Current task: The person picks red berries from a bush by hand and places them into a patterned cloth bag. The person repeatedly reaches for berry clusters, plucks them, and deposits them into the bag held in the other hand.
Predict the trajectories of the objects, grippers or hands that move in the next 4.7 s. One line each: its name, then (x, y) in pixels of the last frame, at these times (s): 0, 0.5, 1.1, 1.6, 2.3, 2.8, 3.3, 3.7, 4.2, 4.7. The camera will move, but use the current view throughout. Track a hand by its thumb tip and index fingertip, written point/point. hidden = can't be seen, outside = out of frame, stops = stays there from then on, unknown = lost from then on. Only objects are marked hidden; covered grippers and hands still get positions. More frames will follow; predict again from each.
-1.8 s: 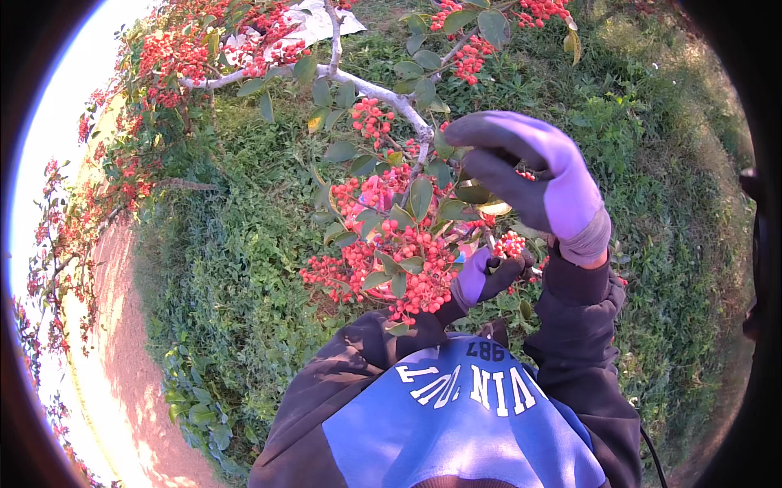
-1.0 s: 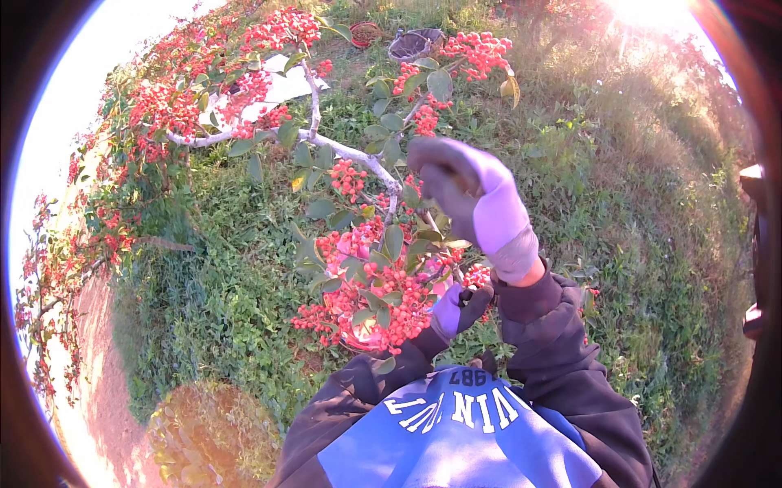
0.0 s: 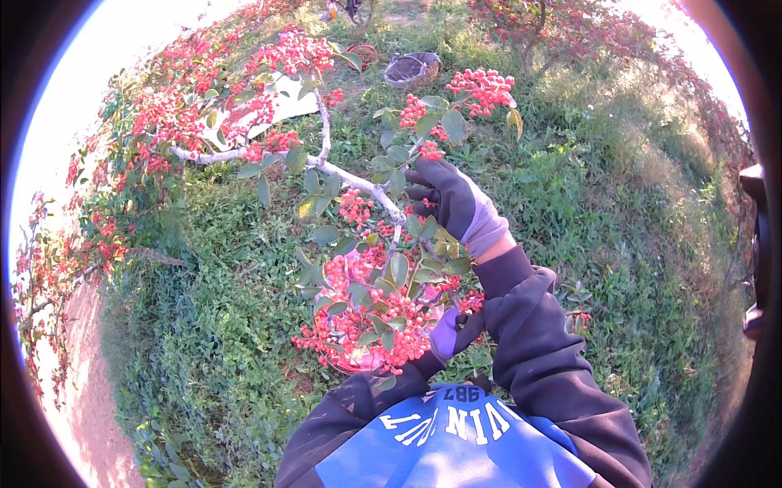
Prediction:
left hand: (478, 327)/(477, 318) (477, 326)/(480, 306) (474, 326)/(479, 310) (484, 315)/(492, 309) (483, 313)/(492, 309) unknown
right hand: (426, 165)/(416, 162) (415, 180)/(412, 166) (440, 158)/(437, 143) (460, 107)/(454, 114) (515, 62)/(513, 54) (478, 68)/(470, 56) (414, 199)/(400, 188) (433, 248)/(417, 252) (404, 259)/(387, 258) (412, 262)/(395, 259)

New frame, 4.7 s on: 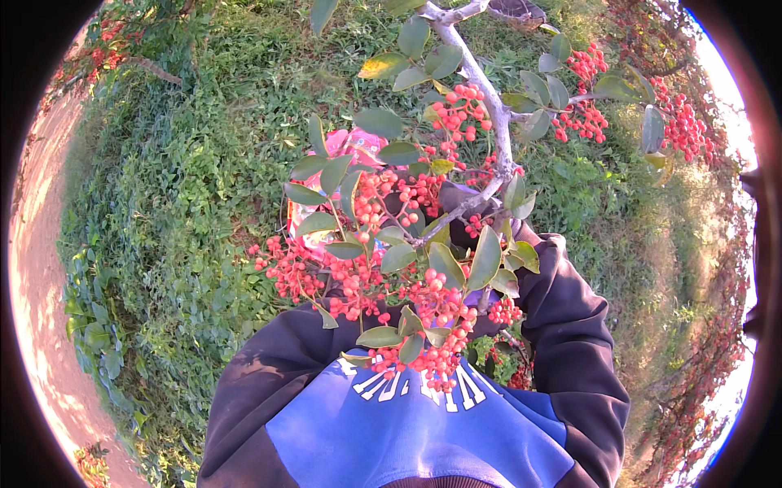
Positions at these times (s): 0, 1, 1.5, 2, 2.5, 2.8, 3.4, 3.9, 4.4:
leafy branch with red berry clusters: hidden hidden hidden (478, 156) (479, 150) (496, 164) (534, 206) (537, 206) (549, 213)
right hand: (459, 199)/(437, 181) (468, 196)/(451, 178) (538, 196)/(526, 174) (579, 287)/(574, 273) (536, 276)/(535, 266) (652, 345)/(665, 284) (549, 385)/(578, 366) (566, 395)/(573, 378) (559, 374)/(547, 357)

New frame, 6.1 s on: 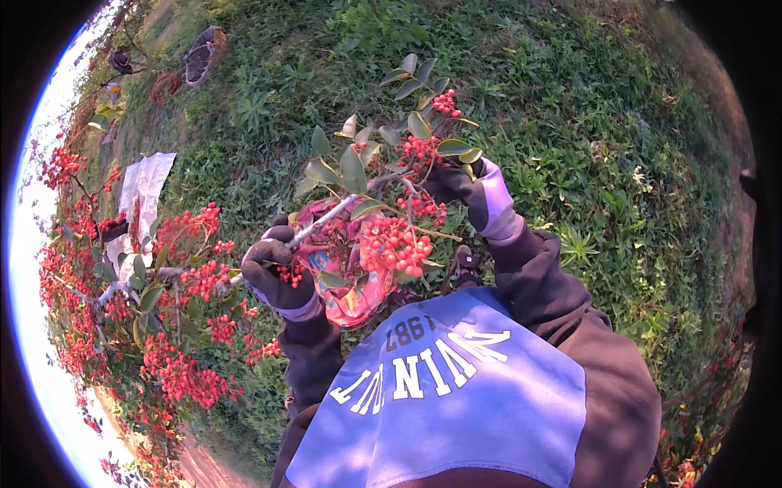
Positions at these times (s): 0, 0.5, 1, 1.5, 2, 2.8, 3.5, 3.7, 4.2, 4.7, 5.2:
leafy branch with red berry clusters: (183, 272) (182, 276) (182, 279) (182, 280) (174, 291) (168, 288) (143, 290) (148, 284) (155, 281) (162, 278) (160, 275)
left hand: (241, 276)/(273, 248) (245, 277)/(274, 251) (244, 281)/(281, 257) (238, 286)/(286, 269) (226, 303)/(277, 286) (250, 297)/(248, 276) (195, 299)/(189, 275) (195, 300)/(190, 272) (202, 285)/(228, 262) (209, 291)/(231, 255) (209, 287)/(231, 255)
right hand: (443, 168)/(432, 155) (440, 166)/(430, 153) (464, 132)/(451, 128) (485, 84)/(475, 90) (433, 158)/(426, 147) (438, 154)/(404, 131) (447, 132)/(420, 131) (440, 126)/(422, 126) (435, 125)/(434, 103) (431, 132)/(428, 101) (496, 95)/(489, 71)

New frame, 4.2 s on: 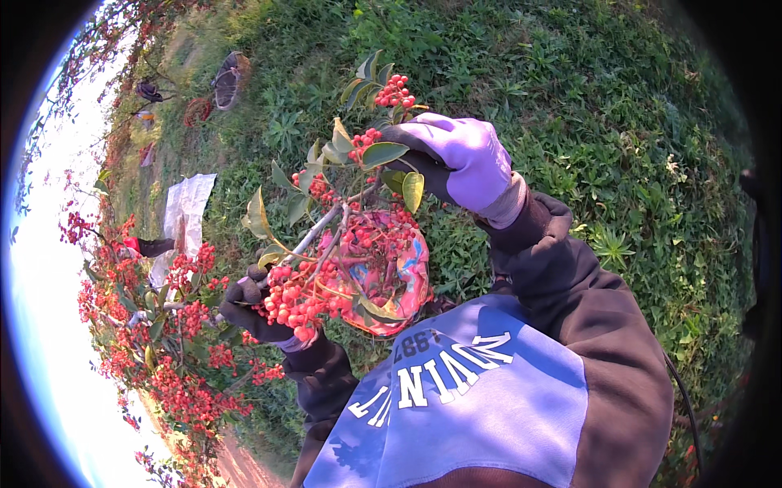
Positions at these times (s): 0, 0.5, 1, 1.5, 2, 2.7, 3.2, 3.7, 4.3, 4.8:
leafy branch with red berry clusters: (186, 307) (189, 307) (187, 304) (183, 309) (175, 297) (166, 291) (123, 303) (131, 409) hidden hidden
small handful of red berries: hidden hidden hidden (457, 88) (440, 226) (423, 242) (363, 276) (276, 330) (242, 362) (259, 376)
left hand: (225, 309)/(245, 290) (229, 315)/(243, 287) (228, 312)/(243, 287) (231, 306)/(240, 280) (209, 284)/(224, 251) (212, 279)/(241, 253) (137, 289)/(157, 259) (71, 386)/(54, 358) (242, 370)/(234, 359) (244, 374)/(242, 362)
right hand: (401, 159)/(394, 140) (402, 166)/(390, 137) (457, 118)/(447, 92) (432, 46)/(423, 36) (456, 158)/(405, 161) (468, 217)/(385, 201) (371, 240)/(331, 251) (268, 297)/(250, 316) (228, 328)/(223, 352) (244, 374)/(243, 368)

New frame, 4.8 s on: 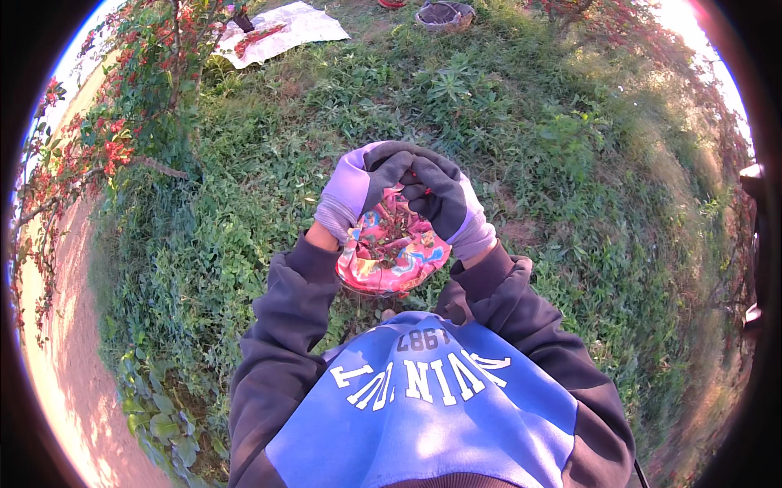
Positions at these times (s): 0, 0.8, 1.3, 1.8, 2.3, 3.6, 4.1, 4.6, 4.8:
pink patterned cloth-lined basket: (391, 242) (391, 242) (391, 242) (391, 242) (381, 231) (276, 233) (194, 236) (181, 223) (194, 229)
left hand: (408, 160)/(415, 152) (357, 226)/(360, 216) (352, 261)/(354, 252) (327, 256)/(332, 250) (337, 265)/(320, 270) (240, 312)/(234, 310) (213, 353)/(212, 350) (219, 304)/(218, 298) (229, 298)/(231, 294)
right hand: (425, 161)/(403, 155) (435, 193)/(432, 191) (455, 213)/(461, 211) (454, 231)/(458, 233) (449, 261)/(468, 265) (387, 196)/(389, 207) (258, 167)/(261, 177) (205, 161)/(210, 167) (215, 169)/(222, 178)

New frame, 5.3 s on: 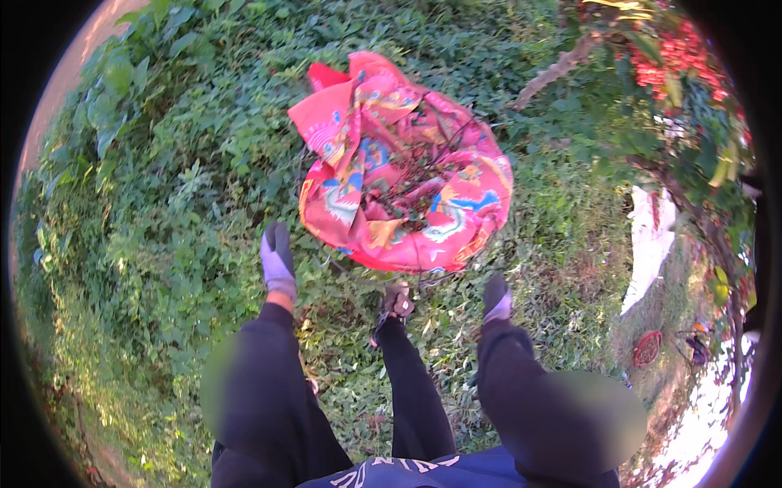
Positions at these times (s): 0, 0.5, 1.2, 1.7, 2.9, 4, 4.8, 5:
right hand: (501, 276)/(499, 274) (459, 355)/(452, 348) (627, 276)/(601, 252) (624, 38)/(611, 37) (611, 27)/(600, 20) unknown

